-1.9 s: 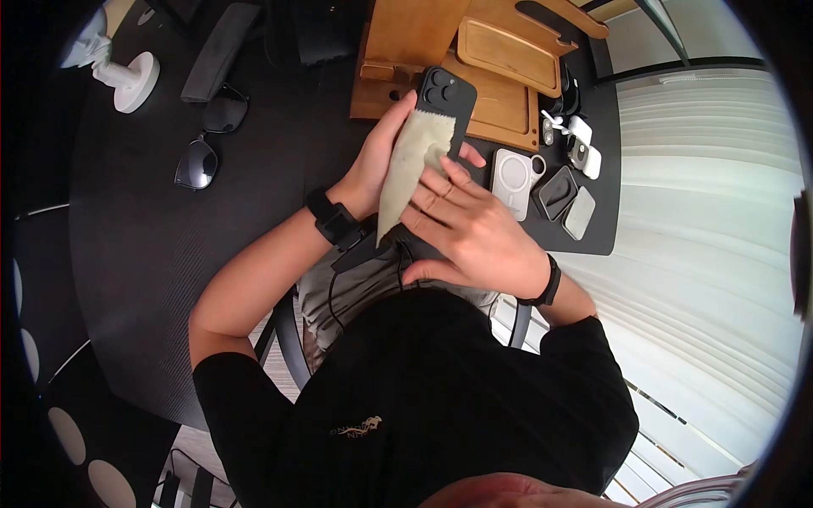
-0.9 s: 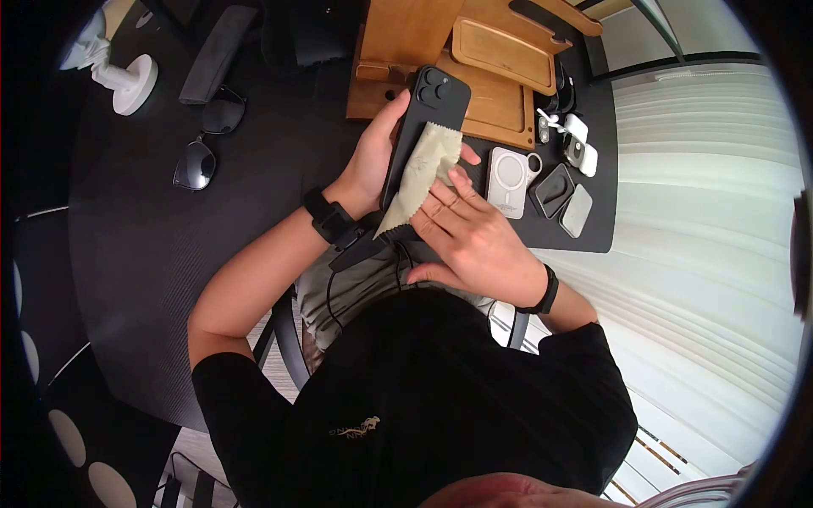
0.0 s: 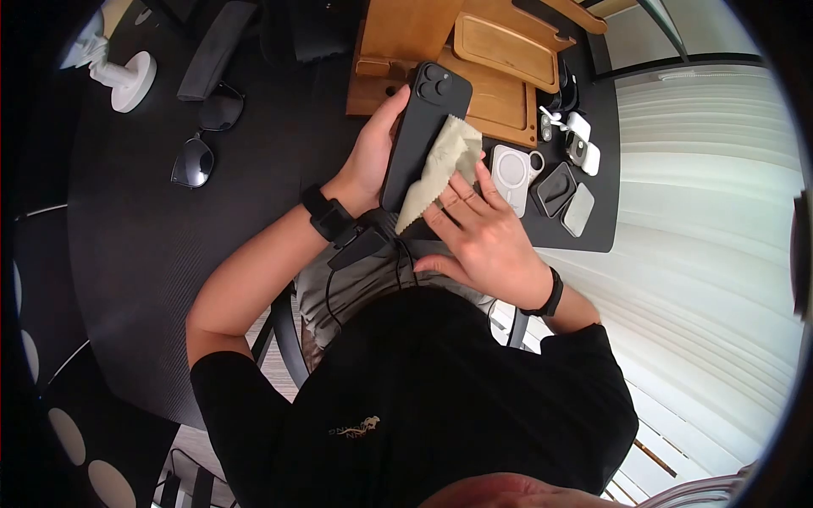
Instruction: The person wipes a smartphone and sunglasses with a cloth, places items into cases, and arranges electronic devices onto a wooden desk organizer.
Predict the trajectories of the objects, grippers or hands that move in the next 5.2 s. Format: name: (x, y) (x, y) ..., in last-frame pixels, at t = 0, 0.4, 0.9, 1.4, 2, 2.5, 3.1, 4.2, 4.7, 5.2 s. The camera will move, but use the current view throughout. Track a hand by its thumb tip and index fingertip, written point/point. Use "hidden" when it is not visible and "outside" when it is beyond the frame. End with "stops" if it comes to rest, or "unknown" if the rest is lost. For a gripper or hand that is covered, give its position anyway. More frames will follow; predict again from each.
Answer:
black smartphone: (420, 137) (420, 137) (452, 170) (460, 78) (431, 4) (416, 3) (442, 1) stops
beige cleaning cloth: (442, 165) (441, 173) (480, 150) (457, 163) (457, 163) (457, 163) (457, 163) (632, 49) (714, 54) (716, 29)
black sunglasses: (207, 133) (207, 133) (207, 133) (207, 133) (207, 133) (207, 133) (207, 133) (231, 109) (525, 5) outside
left hand: (406, 91)/(463, 103) (402, 90)/(456, 100) (479, 131)/(482, 160) (467, 134)/(446, 39) (385, 59)/outside (342, 48)/outside (266, 44)/outside (215, 121)/(206, 112) outside outside
right hand: (423, 269)/(430, 206) (422, 277)/(426, 212) (450, 215)/(478, 146) (494, 163)/(499, 127) (474, 2)/outside outside (435, 85)/(437, 59) outside/(558, 12) (669, 4)/(643, 1) (679, 19)/(653, 20)

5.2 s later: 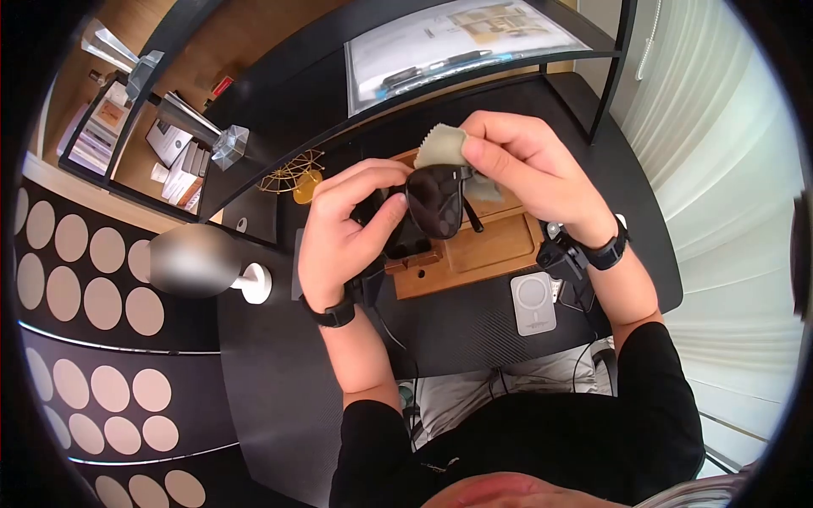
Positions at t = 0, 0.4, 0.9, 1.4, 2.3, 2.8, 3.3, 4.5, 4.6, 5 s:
beige cleaning cloth: (450, 152) (440, 148) (487, 97) (463, 124) (455, 125) (443, 136) (441, 193) (429, 184) (431, 188) (446, 186)
black sunglasses: (414, 198) (410, 194) (362, 149) (390, 115) (406, 131) (385, 135) (362, 135) (427, 196) (423, 196) (423, 190)
left hand: (399, 200)/(403, 179) (387, 194)/(391, 176) (364, 163)/(364, 145) (383, 135)/(385, 129) (400, 152)/(405, 143) (376, 149)/(384, 140) (356, 146)/(359, 139) (413, 190)/(411, 180) (410, 188)/(409, 178) (405, 182)/(404, 172)
right hand: (464, 148)/(462, 168) (457, 149)/(454, 164) (533, 77)/(512, 83) (481, 113)/(481, 122) (498, 92)/(484, 117) (478, 137)/(473, 135) (474, 204)/(472, 193) (459, 230)/(456, 217) (462, 229)/(455, 214) (467, 199)/(448, 149)

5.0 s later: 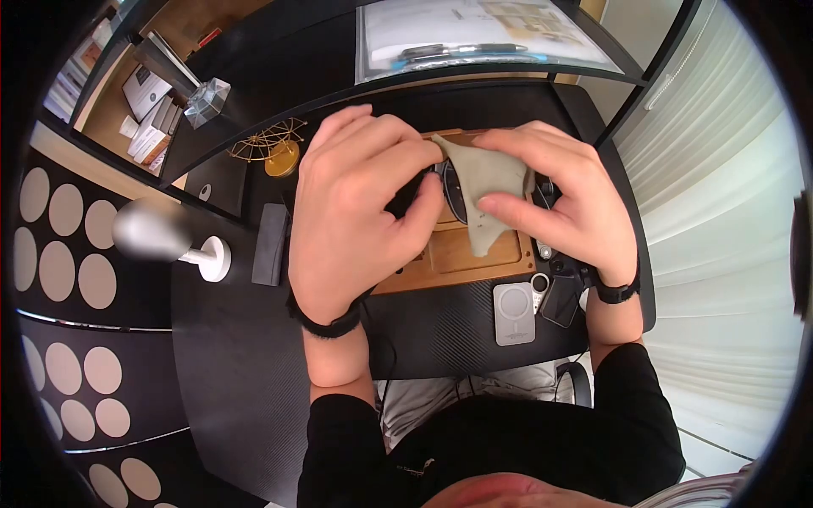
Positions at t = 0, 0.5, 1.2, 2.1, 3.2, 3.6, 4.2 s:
beige cleaning cloth: (485, 187) (499, 208) (533, 167) (525, 137) (523, 179) (525, 179) (508, 199)
black sunglasses: (445, 184) (459, 175) (499, 176) (485, 147) (475, 167) (470, 170) (481, 181)
left hand: (429, 172)/(433, 160) (447, 181)/(447, 131) (461, 205)/(474, 131) (454, 186)/(450, 114) (426, 191)/(447, 134) (420, 192)/(440, 131) (448, 202)/(479, 154)
right hand: (493, 203)/(485, 143) (472, 243)/(482, 172) (525, 152)/(520, 154) (521, 130)/(517, 111) (511, 177)/(513, 172) (516, 177)/(527, 174) (496, 211)/(504, 192)

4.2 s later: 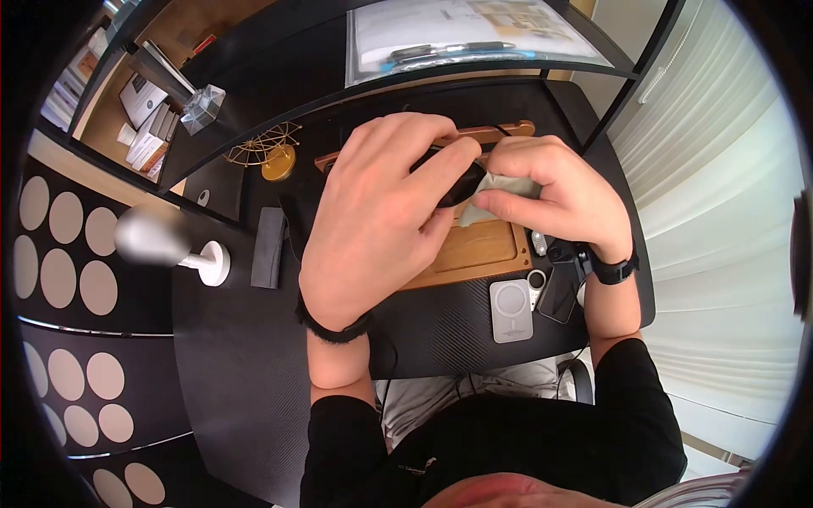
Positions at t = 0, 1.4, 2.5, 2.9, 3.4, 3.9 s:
beige cleaning cloth: (498, 194) (506, 174) (488, 153) (488, 144) (490, 167) (489, 163)
black sunglasses: (470, 178) (435, 167) (443, 153) (433, 147) (456, 166) (451, 165)
left hand: (438, 199)/(466, 150) (387, 194)/(397, 131) (412, 187)/(413, 122) (405, 185)/(402, 122) (429, 194)/(443, 129) (424, 200)/(426, 130)
right hand: (486, 207)/(494, 189) (491, 197)/(491, 165) (481, 188)/(475, 110) (483, 181)/(480, 100) (480, 188)/(473, 132) (482, 195)/(474, 123)

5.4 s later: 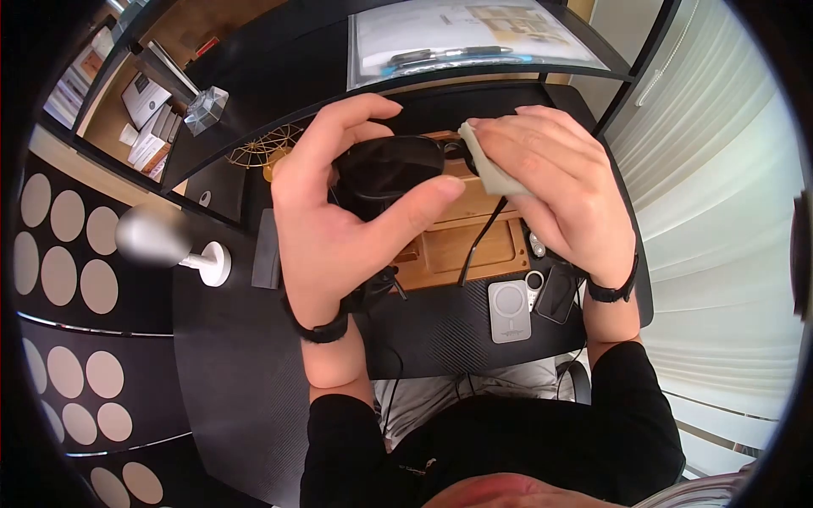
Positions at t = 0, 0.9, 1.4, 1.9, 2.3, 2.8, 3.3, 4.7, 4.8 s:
beige cleaning cloth: (493, 169) (487, 155) (507, 158) (505, 186) (513, 188) (524, 206) (525, 204) (519, 209) (520, 209)
black sunglasses: (447, 155) (439, 148) (410, 140) (466, 197) (475, 177) (491, 192) (488, 190) (514, 185) (515, 186)
left hand: (443, 191)/(393, 110) (428, 181)/(375, 100) (410, 186)/(347, 106) (476, 239)/(468, 150) (463, 231)/(434, 118) (473, 248)/(464, 144) (469, 240)/(461, 139) (516, 254)/(528, 155) (515, 257)/(527, 165)
right hand: (499, 197)/(485, 140) (511, 172)/(483, 130) (501, 180)/(489, 119) (496, 191)/(484, 156) (503, 195)/(503, 169) (506, 223)/(497, 217) (500, 227)/(501, 205) (504, 215)/(501, 201) (504, 219)/(505, 204)

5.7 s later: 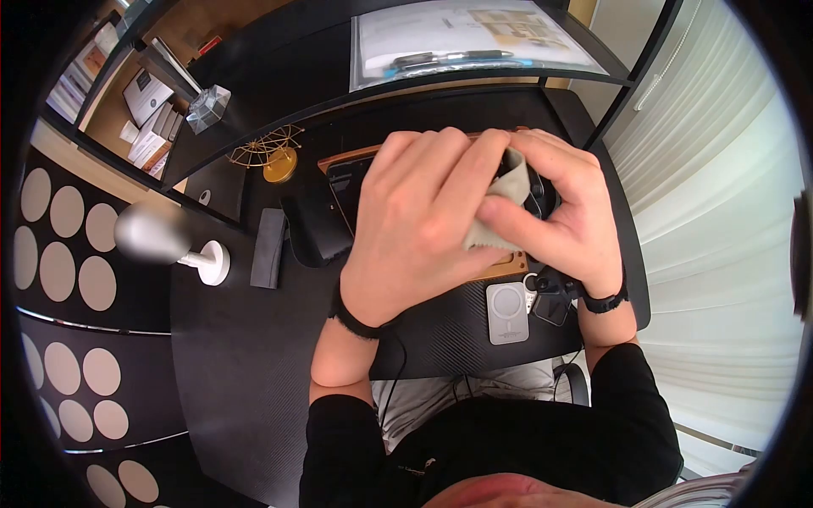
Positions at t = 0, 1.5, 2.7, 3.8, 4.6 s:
beige cleaning cloth: (502, 198) (505, 200) (524, 197) (522, 176) (520, 187)
black sunglasses: (523, 180) (489, 185) (496, 194) (505, 183) (502, 188)
left hand: (499, 218)/(506, 140) (459, 194)/(459, 174) (436, 178)/(438, 156) (469, 191)/(458, 180) (472, 193)/(460, 185)
right hand: (477, 224)/(484, 157) (493, 221)/(484, 153) (517, 186)/(503, 148) (502, 177)/(493, 127) (515, 176)/(492, 141)

